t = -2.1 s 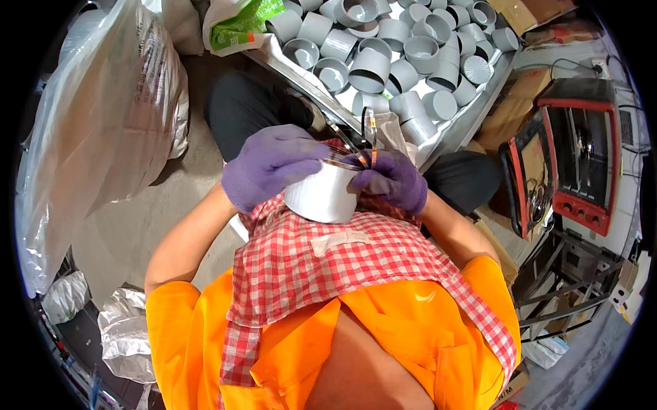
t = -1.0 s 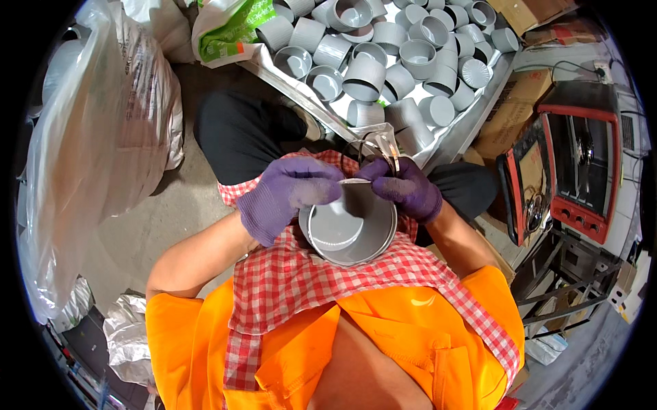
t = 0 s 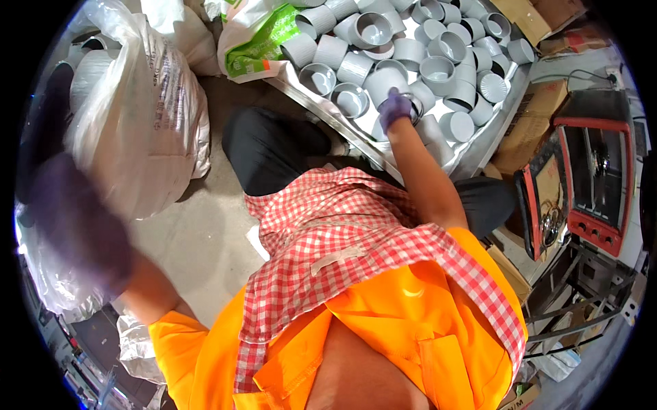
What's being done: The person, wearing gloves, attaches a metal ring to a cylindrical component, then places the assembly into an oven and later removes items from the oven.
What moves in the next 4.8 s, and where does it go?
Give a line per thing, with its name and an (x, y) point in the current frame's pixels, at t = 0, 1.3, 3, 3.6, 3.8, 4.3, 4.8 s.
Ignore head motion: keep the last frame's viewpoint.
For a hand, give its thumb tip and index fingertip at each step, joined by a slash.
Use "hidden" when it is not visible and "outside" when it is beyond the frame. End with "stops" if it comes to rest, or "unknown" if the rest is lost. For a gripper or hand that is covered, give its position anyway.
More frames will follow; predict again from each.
gray ribbed cup: (383, 127) (348, 225) (48, 134) hidden hidden hidden hidden
gray ribbed cup: (386, 84) (386, 84) (399, 107) (348, 210) (352, 211) (345, 207) (351, 208)
small bunch of metal rings: (411, 106) (410, 172) (407, 108) (362, 183) (361, 187) (347, 186) (348, 206)
left hand: (159, 130)/(152, 93) (335, 200)/(346, 183) (54, 185)/(37, 179) (360, 198)/(367, 174) (351, 195)/(361, 176) (341, 181)/(356, 182) (340, 182)/(351, 174)
right hand: (385, 98)/(384, 100) (378, 208)/(368, 204) (381, 113)/(379, 104) (377, 200)/(367, 194) (375, 199)/(366, 190) (370, 205)/(363, 195) (369, 188)/(356, 177)

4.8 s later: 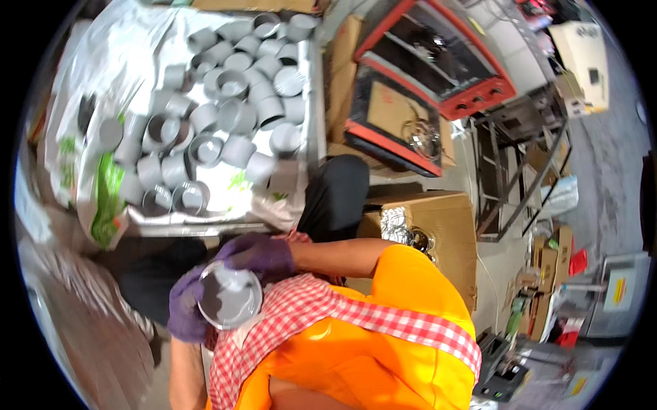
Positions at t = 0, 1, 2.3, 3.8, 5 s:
gray ribbed cup: (191, 198) (191, 198) (191, 198) (191, 198) (234, 276)
large bunch of metal rings: (419, 135) (419, 135) hidden (436, 104) (218, 213)
left hand: (201, 287)/(212, 270) (45, 266)/(35, 253) (245, 266)/(229, 238) (250, 248)/(242, 221) (210, 244)/(206, 218)
right hand: (231, 269)/(221, 266) (402, 93)/(401, 89) (415, 16)/(419, 12) (429, 111)/(422, 104) (243, 254)/(237, 252)

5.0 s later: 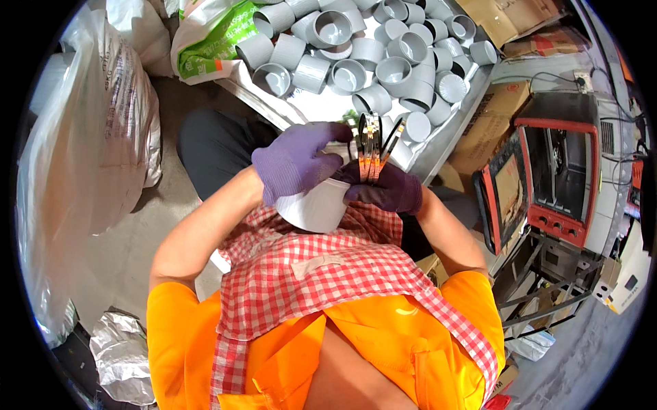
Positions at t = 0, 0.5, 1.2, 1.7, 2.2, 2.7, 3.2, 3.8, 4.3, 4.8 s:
gray ribbed cup: (313, 203) (304, 219) (311, 218) (270, 184) hidden hidden hidden hidden hidden hidden
gray ribbed cup: (372, 99) (372, 99) (372, 99) (372, 99) (372, 99) (367, 98) (366, 138) (352, 272) (339, 243) (336, 233)
large bunch of metal rings: (375, 147) (379, 192) (393, 207) (392, 138) (395, 150) (377, 124) (398, 114) (389, 183) (397, 195) (401, 200)
left hand: (333, 162)/(345, 137) (288, 185)/(309, 171) (295, 219)/(314, 189) (242, 178)/(242, 147) (116, 159)/(91, 122) (292, 205)/(297, 191) (320, 162)/(336, 139) (303, 187)/(315, 173) (303, 212)/(312, 203) (303, 211)/(306, 202)
right hand: (350, 194)/(342, 187) (344, 220)/(331, 213) (352, 209)/(338, 195) (365, 141)/(358, 143) (378, 134)/(382, 134) (358, 107)/(369, 107) (358, 143)/(349, 140) (353, 210)/(336, 204) (346, 209)/(339, 195) (346, 212)/(339, 201)

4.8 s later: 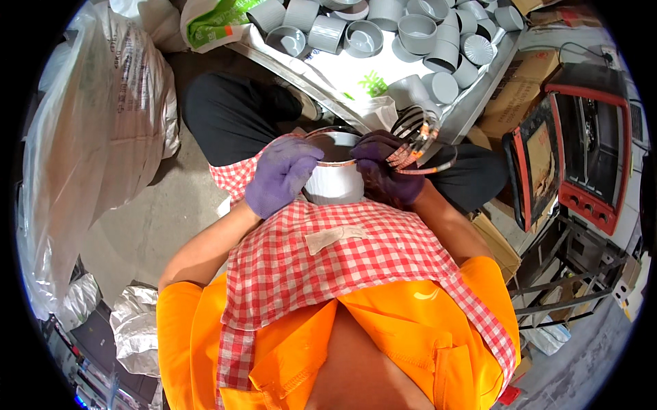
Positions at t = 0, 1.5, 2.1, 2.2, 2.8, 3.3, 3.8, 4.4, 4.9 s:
gray ribbed cup: (408, 91) (404, 75) (333, 141) (322, 159) (309, 181) (298, 183) (321, 198) (55, 92) hidden
gray ribbed cup: (421, 104) (421, 104) (421, 104) (421, 104) (421, 104) (421, 104) (421, 104) (421, 103) (381, 79)
large bunch of metal rings: (419, 143) (422, 99) (382, 81) (373, 95) (367, 128) (361, 138) (343, 128) (450, 116) (419, 85)
left hand: (314, 164)/(317, 154) (115, 96)/(110, 51) (340, 88)/(350, 66) (337, 98)/(346, 81) (303, 152)/(316, 138) (282, 149)/(312, 151) (286, 174)/(315, 150) (105, 124)/(105, 61) (232, 81)/(239, 52)
right hand: (362, 167)/(354, 153) (390, 87)/(392, 84) (364, 130)/(351, 129) (360, 150)/(348, 150) (351, 172)/(342, 155) (338, 163)/(336, 154) (348, 153)/(329, 147) (439, 100)/(441, 102) (394, 90)/(395, 92)

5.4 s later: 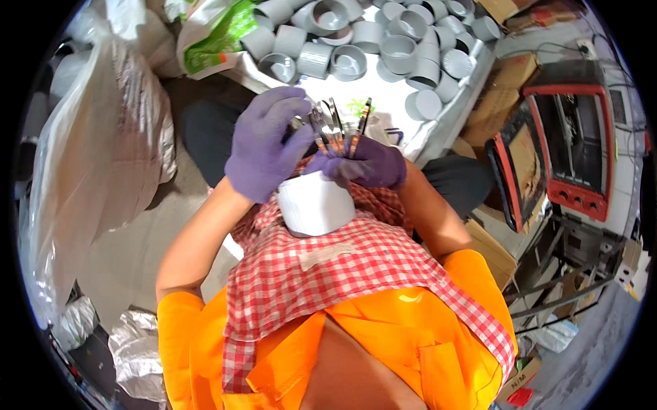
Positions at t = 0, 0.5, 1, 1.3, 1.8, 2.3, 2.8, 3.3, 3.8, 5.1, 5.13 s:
gray ribbed cup: (316, 203) (306, 205) (307, 206) (322, 200) (300, 166) hidden hidden hidden hidden hidden hidden
gray ribbed cup: (348, 63) (348, 63) (348, 63) (348, 63) (348, 63) (349, 66) (312, 185) (304, 195) (328, 197) hidden hidden
gray ribbed cup: (397, 53) (397, 53) (397, 53) (397, 53) (397, 53) (397, 53) (397, 53) (397, 53) (397, 53) (372, 71) (374, 72)
large bunch of metal rings: (339, 127) (364, 143) (373, 157) (357, 151) (357, 100) (356, 68) (354, 124) (354, 154) (343, 141) (420, 74) (424, 75)
left hand: (308, 129)/(311, 113) (282, 195)/(290, 175) (282, 176)/(306, 170) (291, 194)/(312, 170) (242, 163)/(249, 130) unknown
right hand: (329, 172)/(320, 174) (330, 180)/(320, 178) (339, 185)/(327, 171) (352, 168)/(335, 162) (343, 121)/(336, 114) (347, 81)/(350, 80) (337, 165)/(331, 162) (334, 175)/(332, 172) (343, 167)/(329, 160) (389, 75)/(389, 82) (391, 77)/(390, 84)

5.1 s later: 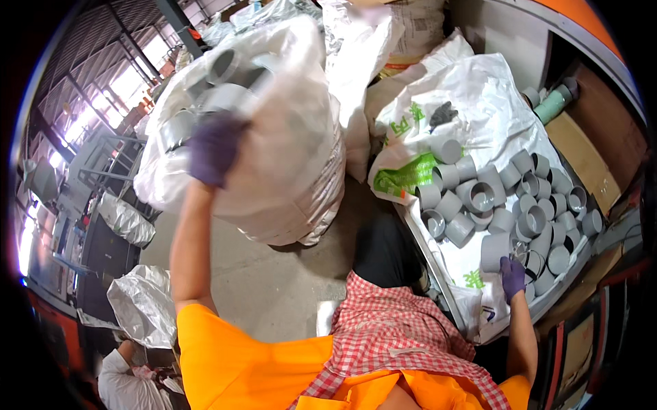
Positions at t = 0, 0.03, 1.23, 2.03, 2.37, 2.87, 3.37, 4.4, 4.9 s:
gray ribbed cup: (496, 252) (497, 253) (418, 304) (418, 309) (430, 311) (433, 317) (430, 307) (448, 274) hidden
large bunch of metal rings: (528, 264) (530, 266) (456, 288) (468, 302) (457, 303) (470, 296) (472, 309) (507, 273) (514, 264)
left hand: (255, 132)/(254, 126) (241, 119)/(239, 113) (433, 280)/(442, 270) (416, 290)/(418, 294) (418, 289)/(430, 296) (429, 296)/(436, 293) (427, 283)/(434, 291) (412, 268)/(420, 258) unknown
right hand: (506, 260)/(504, 266) (507, 261)/(504, 267) (440, 314)/(432, 314) (437, 323)/(438, 303) (446, 309)/(445, 301) (453, 306)/(445, 304) (440, 339)/(442, 324) (468, 280)/(462, 280) (501, 265)/(502, 267)

